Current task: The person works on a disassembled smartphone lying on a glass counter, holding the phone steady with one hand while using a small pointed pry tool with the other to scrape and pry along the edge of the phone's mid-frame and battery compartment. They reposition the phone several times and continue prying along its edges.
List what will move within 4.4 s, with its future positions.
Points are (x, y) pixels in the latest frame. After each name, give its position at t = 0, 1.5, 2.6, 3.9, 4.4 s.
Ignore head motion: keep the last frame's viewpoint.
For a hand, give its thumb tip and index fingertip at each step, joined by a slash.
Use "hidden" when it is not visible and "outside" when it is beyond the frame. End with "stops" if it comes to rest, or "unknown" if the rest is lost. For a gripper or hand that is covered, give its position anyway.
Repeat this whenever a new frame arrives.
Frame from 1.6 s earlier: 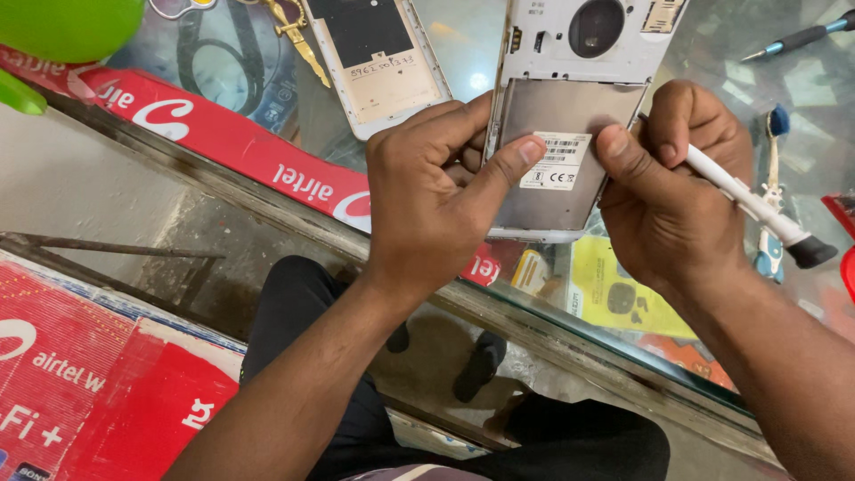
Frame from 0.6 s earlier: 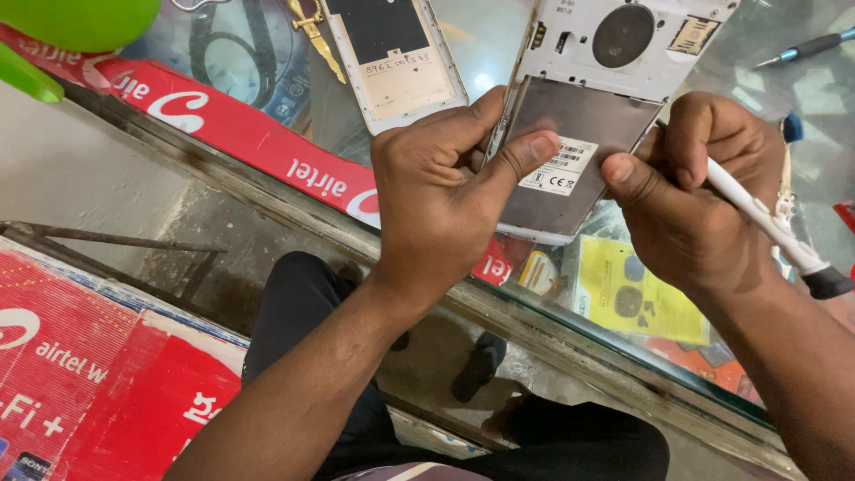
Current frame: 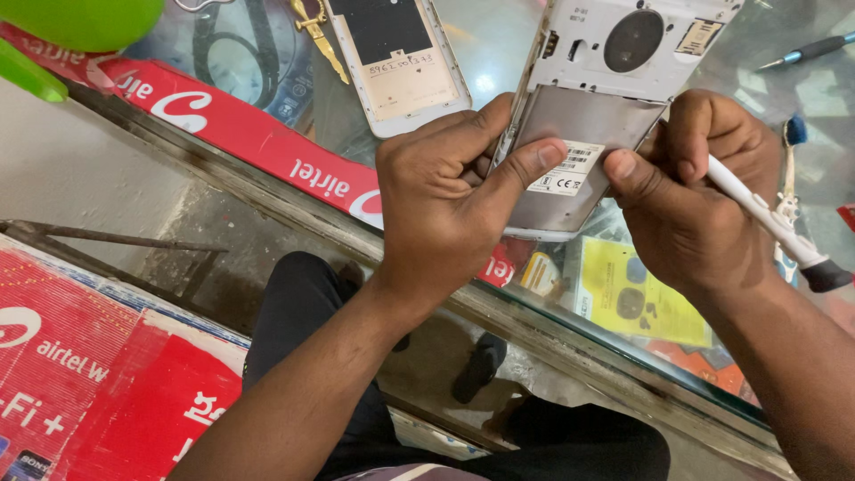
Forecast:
white disassembled smartphone: (598, 102) (609, 119) (652, 152) (643, 151) (617, 124)
white pry screwdriver with black cap: (764, 215) (735, 271) (717, 300) (680, 312) (808, 200)
left hand: (557, 148)/(544, 105) (569, 158)/(558, 121) (592, 226)/(578, 151) (579, 211)/(572, 141) (561, 178)/(559, 115)
right hand: (618, 155)/(688, 175) (636, 184)/(669, 166) (602, 226)/(635, 204) (577, 200)/(615, 201) (723, 140)/(733, 113)

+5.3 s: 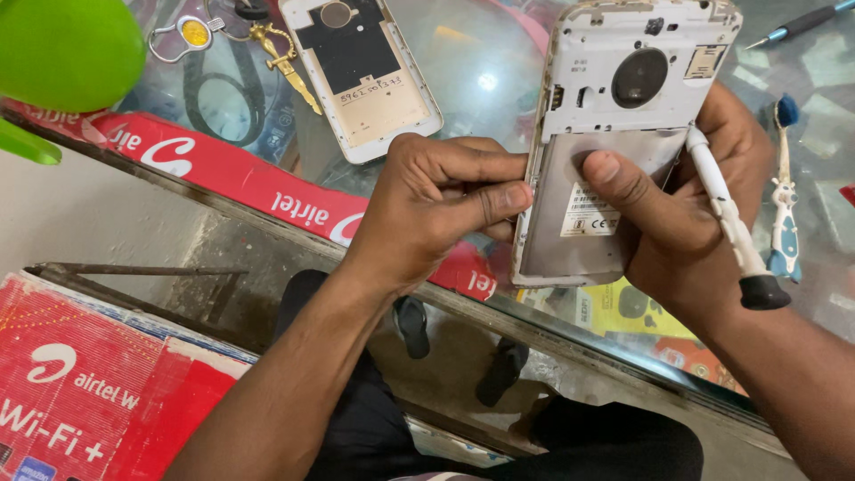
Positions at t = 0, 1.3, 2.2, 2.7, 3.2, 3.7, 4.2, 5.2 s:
white disassembled smartphone: (615, 142) (589, 161) (588, 169) (587, 171) (586, 172) (587, 170) (579, 178) (580, 180)
white pry screwdriver with black cap: (725, 214) (681, 219) (704, 215) (698, 221) (700, 211) (699, 210) (684, 215) (689, 213)
left hand: (526, 198)/(544, 172) (512, 138)/(539, 128) (518, 172)/(538, 149) (513, 178)/(523, 177) (514, 174)/(523, 180) (512, 159)/(532, 142) (510, 159)/(528, 163) (514, 155)/(530, 163)
right hand: (590, 165)/(616, 115) (561, 166)/(590, 118) (588, 180)/(597, 138) (579, 187)/(591, 123) (583, 178)/(590, 137) (581, 179)/(591, 134) (570, 182)/(577, 137) (588, 160)/(581, 144)

